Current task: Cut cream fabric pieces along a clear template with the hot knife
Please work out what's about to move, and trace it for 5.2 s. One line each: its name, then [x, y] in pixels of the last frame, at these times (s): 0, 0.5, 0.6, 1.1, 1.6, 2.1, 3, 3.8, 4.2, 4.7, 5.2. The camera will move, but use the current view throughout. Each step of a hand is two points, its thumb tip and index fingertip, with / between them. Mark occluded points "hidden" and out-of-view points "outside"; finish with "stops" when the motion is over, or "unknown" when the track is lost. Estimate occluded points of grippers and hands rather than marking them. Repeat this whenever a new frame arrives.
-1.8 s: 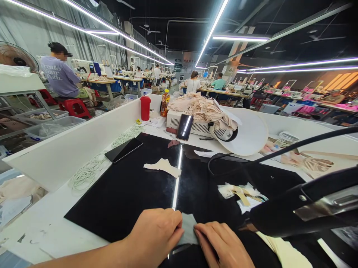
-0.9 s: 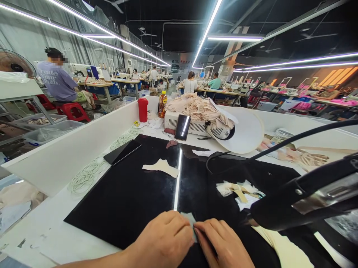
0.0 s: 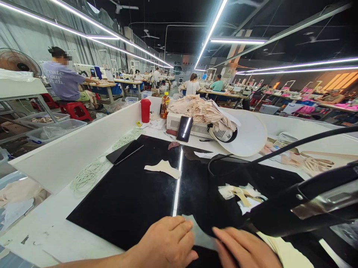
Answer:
black hot knife: [308, 201] [314, 199] [289, 191] [260, 192] [255, 194] [256, 195] [249, 194] [299, 211] [329, 234] [327, 233] [318, 237]
thin cream fabric piece: [197, 232] [200, 240] [200, 240] [200, 240] [201, 240] [201, 241] [199, 241] [198, 239] [198, 239] [216, 251] [220, 255]
clear plastic template: [197, 232] [200, 240] [200, 240] [200, 240] [201, 240] [201, 241] [199, 241] [198, 239] [198, 239] [216, 251] [220, 255]
left hand: [201, 252]/[192, 237] [204, 259]/[194, 244] [202, 257]/[194, 243] [206, 260]/[193, 243] [204, 262]/[194, 244] [205, 262]/[194, 244] [203, 262]/[193, 244] outside/[199, 249] [201, 266]/[200, 252] [217, 266]/[217, 252] [221, 256]/[220, 255]

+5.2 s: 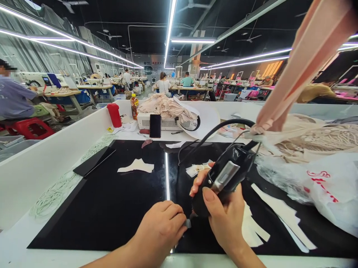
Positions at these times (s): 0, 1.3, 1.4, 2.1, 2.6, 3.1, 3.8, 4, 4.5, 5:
black hot knife: [221, 180] [224, 188] [224, 188] [229, 181] [172, 186] [172, 184] [163, 190] [164, 189] [163, 195] [188, 166]
thin cream fabric piece: [187, 223] [186, 224] [186, 224] [163, 221] [150, 235] [149, 237] [145, 240] [141, 243] [138, 245] [159, 227]
clear plastic template: [187, 223] [186, 224] [186, 224] [163, 221] [150, 235] [149, 237] [145, 240] [141, 243] [138, 245] [159, 227]
left hand: [187, 223]/[187, 223] [183, 224]/[186, 227] [184, 225]/[186, 228] [149, 238]/[154, 219] [142, 247]/[142, 236] [138, 258]/[144, 243] [134, 257]/[141, 246] [130, 258]/[135, 251] [128, 253]/[135, 247] [145, 235]/[155, 212]
right hand: [202, 184]/[211, 171] [204, 193]/[211, 177] [204, 192]/[210, 176] [206, 187]/[212, 172] [150, 199]/[160, 178] [150, 196]/[160, 177] [140, 201]/[149, 183] [140, 203]/[149, 182] [139, 209]/[148, 189] [160, 174]/[178, 157]

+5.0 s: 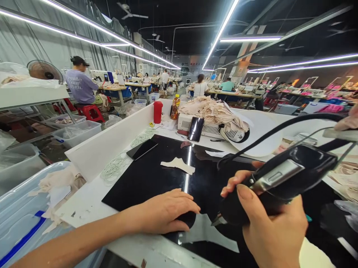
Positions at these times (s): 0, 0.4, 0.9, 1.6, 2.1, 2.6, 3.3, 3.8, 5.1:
black hot knife: [277, 184] [264, 188] [248, 180] [246, 186] [242, 191] [273, 184] [250, 180] [252, 183] [251, 194]
thin cream fabric piece: [204, 231] [204, 229] [199, 220] [197, 223] [189, 225] [190, 204] [191, 205] [191, 207] [189, 211]
clear plastic template: [204, 231] [204, 229] [199, 220] [197, 223] [189, 225] [190, 204] [191, 205] [191, 207] [189, 211]
left hand: [188, 232]/[201, 214] [192, 247]/[205, 217] [190, 247]/[203, 210] [186, 248]/[203, 208] [186, 249]/[207, 207] [169, 188]/[180, 198] [195, 244]/[204, 208] stops
right hand: [234, 181]/[252, 168] [230, 185]/[244, 175] [218, 180]/[229, 171] [216, 185]/[225, 176] [211, 192]/[218, 181] [241, 178]/[253, 172] [223, 176]/[235, 169] [223, 179]/[235, 172] [222, 193]/[232, 183]

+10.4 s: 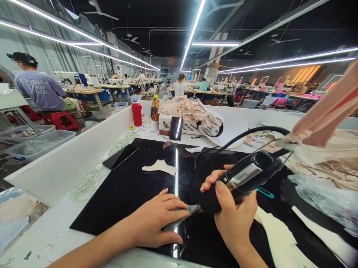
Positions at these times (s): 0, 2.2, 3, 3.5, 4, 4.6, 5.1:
black hot knife: [239, 181] [278, 171] stops
thin cream fabric piece: [181, 217] [169, 201] [162, 167] [161, 166] stops
clear plastic template: [181, 217] hidden hidden hidden [222, 233] hidden hidden
left hand: [185, 250]/[194, 217] [165, 194]/[165, 193] [158, 164]/[162, 158] [157, 162]/[160, 156] [196, 210]/[202, 210] [254, 253]/[252, 249] [258, 254]/[265, 242]
right hand: [215, 178]/[226, 171] [176, 191]/[178, 196] [167, 164]/[166, 166] [167, 171]/[163, 171] [270, 256]/[259, 253] [277, 249]/[270, 246] [283, 250]/[273, 250]

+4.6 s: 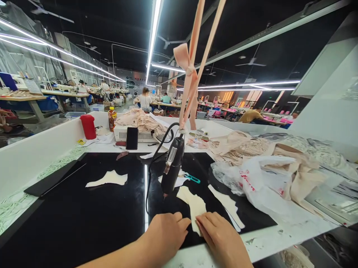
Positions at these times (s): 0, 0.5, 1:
left hand: [184, 232]/[185, 229] [185, 231]/[192, 219] [186, 234]/[190, 223]

